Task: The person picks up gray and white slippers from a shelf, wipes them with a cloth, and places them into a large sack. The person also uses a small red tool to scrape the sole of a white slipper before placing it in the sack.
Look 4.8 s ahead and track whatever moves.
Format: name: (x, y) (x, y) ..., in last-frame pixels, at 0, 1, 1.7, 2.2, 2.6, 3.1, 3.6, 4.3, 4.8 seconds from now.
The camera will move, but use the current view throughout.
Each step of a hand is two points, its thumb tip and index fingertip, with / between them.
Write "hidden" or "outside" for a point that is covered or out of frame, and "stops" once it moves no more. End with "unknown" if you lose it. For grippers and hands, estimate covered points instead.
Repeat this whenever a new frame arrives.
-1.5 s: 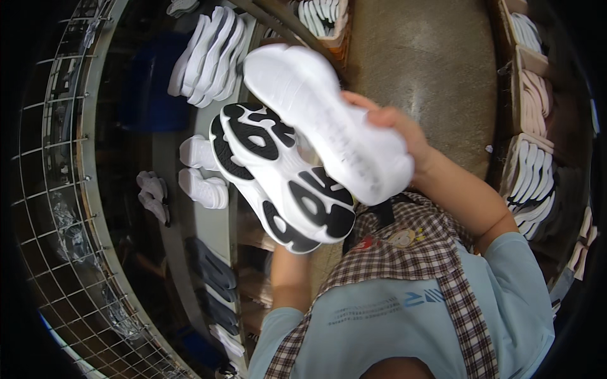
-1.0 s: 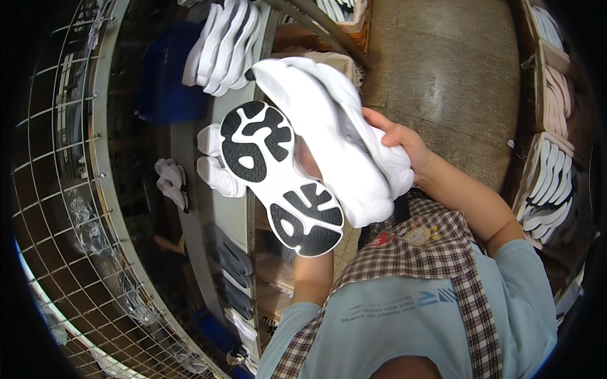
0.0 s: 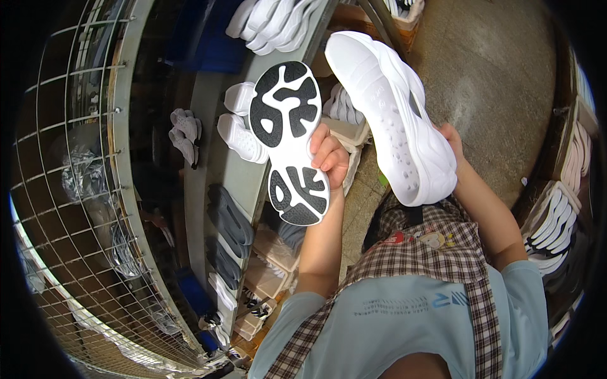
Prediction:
stack of white soles with black tread: (394, 121) (383, 122) (432, 160) (422, 162) (325, 93) (327, 73) (327, 71) (322, 59) hidden
white sole with black patterned tread: (289, 142) (258, 102) hidden hidden hidden hidden hidden hidden hidden
left hand: (304, 135)/(318, 104) (292, 117)/(265, 104) (381, 150)/(382, 97) (372, 193)/(383, 175) (316, 107)/(303, 101) (330, 88)/(323, 77) (338, 90)/(324, 77) (364, 170)/(373, 152) (186, 169)/(187, 176)
right hand: (441, 134)/(401, 110) (393, 122)/(385, 121) (426, 160)/(407, 159) (410, 165)/(408, 171) (376, 99)/(379, 89) (380, 101)/(381, 94) (380, 103)/(381, 97) (395, 172)/(394, 169) (486, 162)/(489, 162)

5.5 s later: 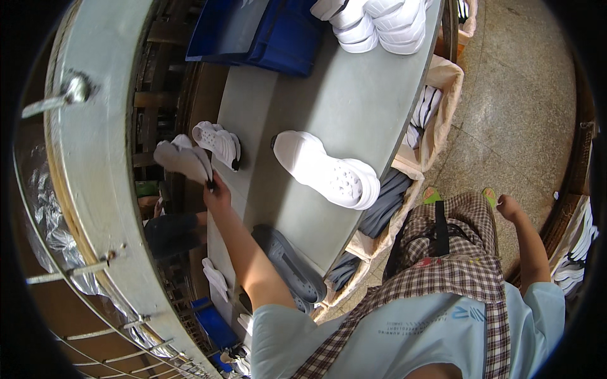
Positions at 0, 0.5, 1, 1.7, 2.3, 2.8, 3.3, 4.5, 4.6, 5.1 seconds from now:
stack of white soles with black tread: (186, 161) (207, 143) (203, 140) (457, 177) (500, 187) (495, 190) (509, 171) (514, 153) (520, 179) (524, 196)
left hand: (204, 180)/(208, 171) (214, 160)/(221, 157) (209, 152)/(218, 145) (449, 284)/(439, 237) (502, 158)/(511, 167) (497, 160)/(507, 168) (518, 175)/(513, 161) (491, 187)/(495, 160) (493, 193)/(503, 170) (479, 193)/(498, 178)
right hand: (499, 207)/(500, 202) (510, 225)/(512, 219) (501, 202)/(501, 198) (510, 186)/(477, 138) (546, 169)/(515, 185) (540, 175)/(514, 194) (564, 192)/(545, 162) (560, 216)/(579, 146) (562, 206)/(589, 145) (590, 202)/(568, 181)

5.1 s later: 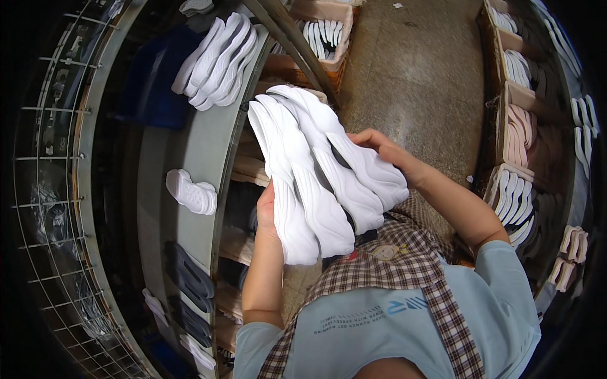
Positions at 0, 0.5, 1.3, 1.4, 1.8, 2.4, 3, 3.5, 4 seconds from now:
stack of white soles with black tread: (322, 172) (316, 166) (306, 180) (305, 181) (309, 190) (316, 187) (296, 203) (279, 198) (306, 201)
left hand: (273, 181)/(293, 166) (316, 175)/(297, 142) (270, 182)/(292, 157) (271, 184)/(292, 158) (265, 181)/(283, 154) (262, 193)/(279, 165) (260, 179)/(266, 151) (227, 212)/(249, 180) (281, 191)/(287, 182)
right hand: (375, 144)/(349, 142) (387, 134)/(332, 123) (364, 162)/(323, 150) (365, 161)/(324, 149) (357, 164)/(326, 156) (366, 160)/(329, 157) (336, 194)/(318, 165) (348, 168)/(311, 155) (319, 186)/(312, 172)

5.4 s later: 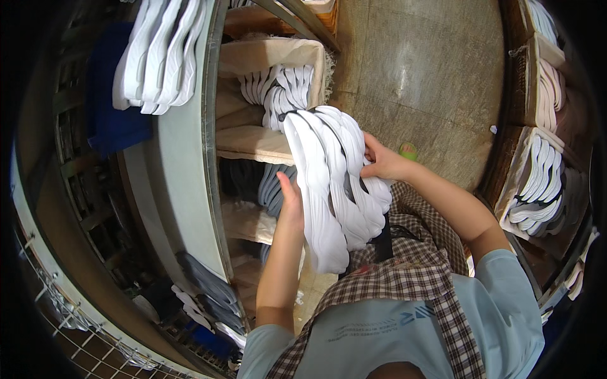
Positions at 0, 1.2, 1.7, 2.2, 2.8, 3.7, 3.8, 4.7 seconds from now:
small pile of white soles: (318, 194) (250, 91) (235, 103) (236, 109) hidden hidden hidden hidden
stack of white soles with black tread: (346, 180) (256, 104) (244, 104) (248, 100) (261, 79) hidden hidden hidden
left hand: (285, 170)/(322, 159) (229, 97)/(221, 102) (230, 118)/(216, 107) (228, 134)/(218, 126) (319, 143)/(317, 135) unknown
right hand: (355, 176)/(349, 134) (255, 108)/(264, 93) (255, 119)/(254, 117) (242, 122)/(243, 119) (425, 174)/(424, 173) (466, 31)/(465, 29) (471, 32)/(470, 31) outside

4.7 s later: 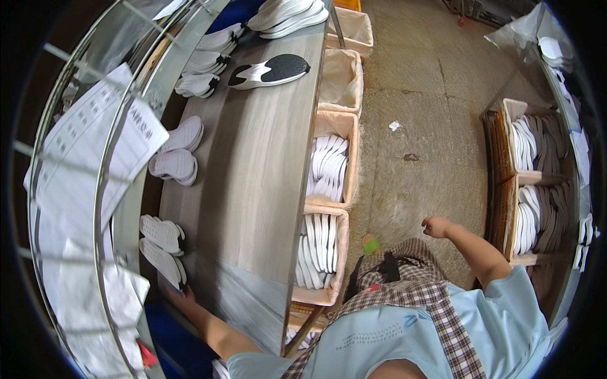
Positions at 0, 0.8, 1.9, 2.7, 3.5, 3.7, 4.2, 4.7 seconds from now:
stack of white soles with solid black bottoms: (163, 254) (155, 230) (292, 224) (495, 136) (477, 142) (482, 120) (479, 109) (472, 107)
left hand: (176, 282)/(172, 282) (164, 246)/(169, 246) (312, 297)/(308, 277) (454, 130)/(461, 129) (430, 152)/(426, 147) (433, 147)/(429, 139) (426, 139)/(424, 131) (421, 144)/(423, 136)
right hand: (427, 232)/(425, 225) (427, 226)/(426, 221) (344, 202)/(324, 205) (469, 124)/(448, 143) (473, 143)/(449, 135) (482, 153)/(457, 119) (482, 159)/(464, 113) (476, 157)/(465, 108)

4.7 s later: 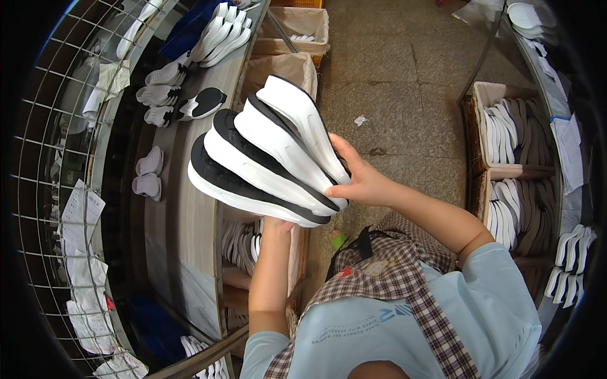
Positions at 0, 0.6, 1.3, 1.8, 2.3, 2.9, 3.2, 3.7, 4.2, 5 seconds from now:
stack of white soles with solid black bottoms: (272, 156) (312, 194) (278, 207) (265, 219) (260, 213) (209, 251) (209, 258) (199, 260) (209, 256) (209, 256)
stack of small pale lilac soles: (148, 174) (148, 174) (148, 174) (148, 174) (148, 174) (148, 174) (148, 174) (148, 174) (150, 179) (146, 159)
left hand: (279, 177)/(293, 165) (280, 190)/(297, 177) (250, 209)/(267, 194) (224, 236)/(237, 211) (198, 269)/(205, 246) (186, 274)/(190, 278) (189, 303)/(189, 301) (173, 274)/(158, 276) (152, 190)/(154, 196) (146, 161)/(151, 166)
right hand: (331, 191)/(327, 135) (339, 158)/(319, 154) (300, 177)/(280, 168) (282, 194)/(258, 198) (277, 198)/(256, 212) (198, 224)/(193, 226) (187, 225)/(197, 219) (191, 238)/(190, 218) (270, 207)/(267, 199) (303, 226)/(303, 227)

